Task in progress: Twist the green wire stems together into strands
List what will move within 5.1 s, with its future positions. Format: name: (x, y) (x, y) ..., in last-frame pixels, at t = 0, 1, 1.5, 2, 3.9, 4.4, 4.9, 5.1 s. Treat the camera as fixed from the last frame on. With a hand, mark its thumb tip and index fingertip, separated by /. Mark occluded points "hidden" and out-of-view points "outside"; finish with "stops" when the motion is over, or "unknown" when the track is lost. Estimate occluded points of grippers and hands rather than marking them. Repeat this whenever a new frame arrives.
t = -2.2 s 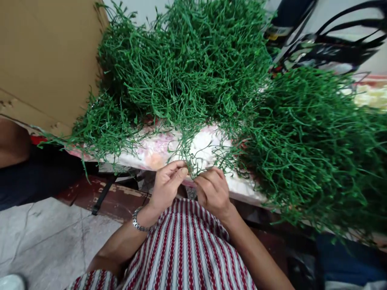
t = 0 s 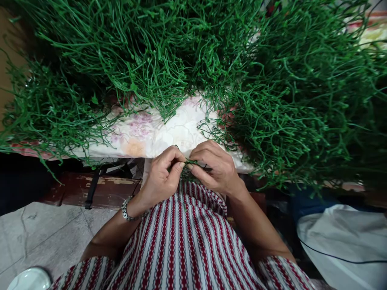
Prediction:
bunch of green wire stems: (187, 166) (164, 176) (186, 161) (189, 166) (186, 160) (175, 161) (181, 156) (182, 157)
left hand: (181, 163)/(184, 165) (165, 167)/(170, 174) (186, 150)/(189, 152) (188, 159)/(190, 160) (190, 152)/(190, 155) (168, 142)/(167, 145) (183, 146)/(182, 149) (184, 149)/(183, 153)
right hand: (191, 165)/(191, 163) (223, 175)/(217, 179) (247, 143)/(254, 112) (191, 165)/(193, 163) (188, 159)/(189, 154) (232, 162)/(228, 161) unknown

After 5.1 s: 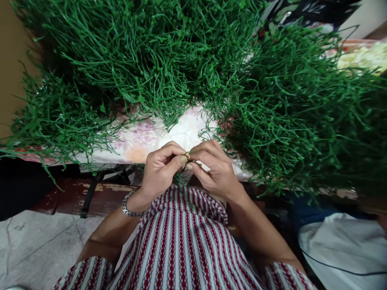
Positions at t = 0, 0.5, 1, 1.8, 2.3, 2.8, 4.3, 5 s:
bunch of green wire stems: (186, 164) (179, 160) (191, 155) (189, 159) (193, 167) (197, 186) (187, 180) (189, 204)
left hand: (188, 157)/(188, 160) (177, 141)/(173, 147) (194, 146)/(194, 151) (187, 160)/(187, 166) (189, 169)/(192, 173) (192, 182)/(192, 190) (193, 178)/(187, 181) (187, 201)/(179, 214)
right hand: (186, 165)/(186, 160) (232, 167)/(223, 170) (191, 162)/(184, 157) (199, 161)/(191, 155) (196, 169)/(193, 168) (205, 185)/(199, 185) (193, 179)/(195, 181) (196, 202)/(204, 212)

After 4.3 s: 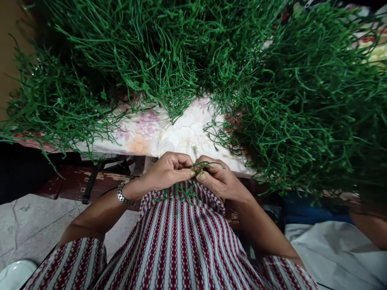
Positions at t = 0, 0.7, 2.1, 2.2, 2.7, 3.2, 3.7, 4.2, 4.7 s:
bunch of green wire stems: (191, 176) (193, 200) (191, 155) (194, 154) (175, 164) (191, 158) (194, 199) (182, 187) (185, 147)
left hand: (198, 174)/(191, 177) (190, 197)/(182, 209) (202, 147)/(197, 149) (203, 149)/(198, 153) (186, 157)/(185, 160) (201, 150)/(198, 152) (195, 185)/(190, 198) (191, 176)/(191, 187) (199, 135)/(193, 141)
right hand: (198, 175)/(199, 177) (201, 200)/(208, 208) (216, 151)/(210, 144) (204, 157)/(200, 147) (220, 172)/(222, 176) (287, 136)/(286, 116) (207, 191)/(209, 199) (275, 194)/(267, 205) (255, 140)/(255, 123)

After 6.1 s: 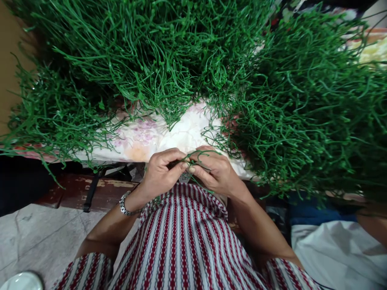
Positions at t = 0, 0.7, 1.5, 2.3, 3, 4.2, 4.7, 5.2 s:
bunch of green wire stems: (189, 164) (191, 168) (191, 190) (186, 184) (185, 211) (179, 179) (173, 170) (174, 168)
left hand: (187, 163)/(189, 166) (184, 168)/(183, 175) (192, 193)/(174, 194) (188, 188)/(166, 189) (181, 200)/(168, 209) (180, 164)/(178, 173) (165, 136)/(163, 149) (182, 122)/(177, 138)
right hand: (188, 169)/(187, 165) (191, 171)/(189, 171) (194, 187)/(196, 192) (204, 172)/(201, 178) (186, 210)/(194, 213) (184, 187)/(189, 195) unknown

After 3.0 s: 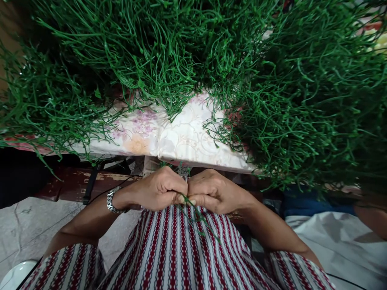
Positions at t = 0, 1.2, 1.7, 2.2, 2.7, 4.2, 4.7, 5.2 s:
bunch of green wire stems: (189, 203) (182, 171) (177, 162) (178, 159) (185, 154) (188, 163) (182, 190) (157, 185)
left hand: (184, 193)/(171, 201) (184, 156)/(181, 165) (169, 126)/(166, 140) (187, 111)/(181, 128) (187, 152)/(182, 125) (179, 163)/(184, 170) (179, 184)/(178, 198) (170, 177)/(168, 182)
right hand: (190, 203)/(198, 205) (187, 179)/(192, 188) unknown

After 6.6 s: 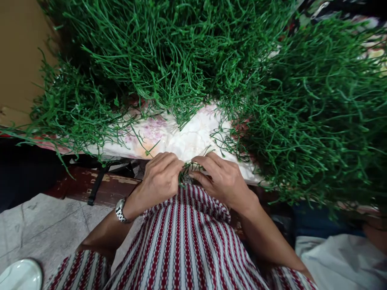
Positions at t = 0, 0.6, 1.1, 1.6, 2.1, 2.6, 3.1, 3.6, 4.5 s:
bunch of green wire stems: (186, 170) (184, 174) (182, 165) (188, 171) (190, 180) (176, 162) (194, 166) (200, 171) hidden
left hand: (176, 166)/(183, 168) (173, 170)/(181, 166) (180, 167)/(180, 171) (182, 172)/(186, 177) (177, 179)/(175, 186) (173, 166)/(173, 171) (187, 169)/(189, 175) (193, 175)/(192, 181) unknown
right hand: (195, 172)/(195, 163) (205, 166)/(201, 164) (195, 177)/(191, 173) (190, 178)/(185, 165) (194, 182)/(196, 182) (233, 159)/(231, 161) (194, 169)/(189, 163) (198, 174)/(197, 173) (282, 228)/(297, 238)

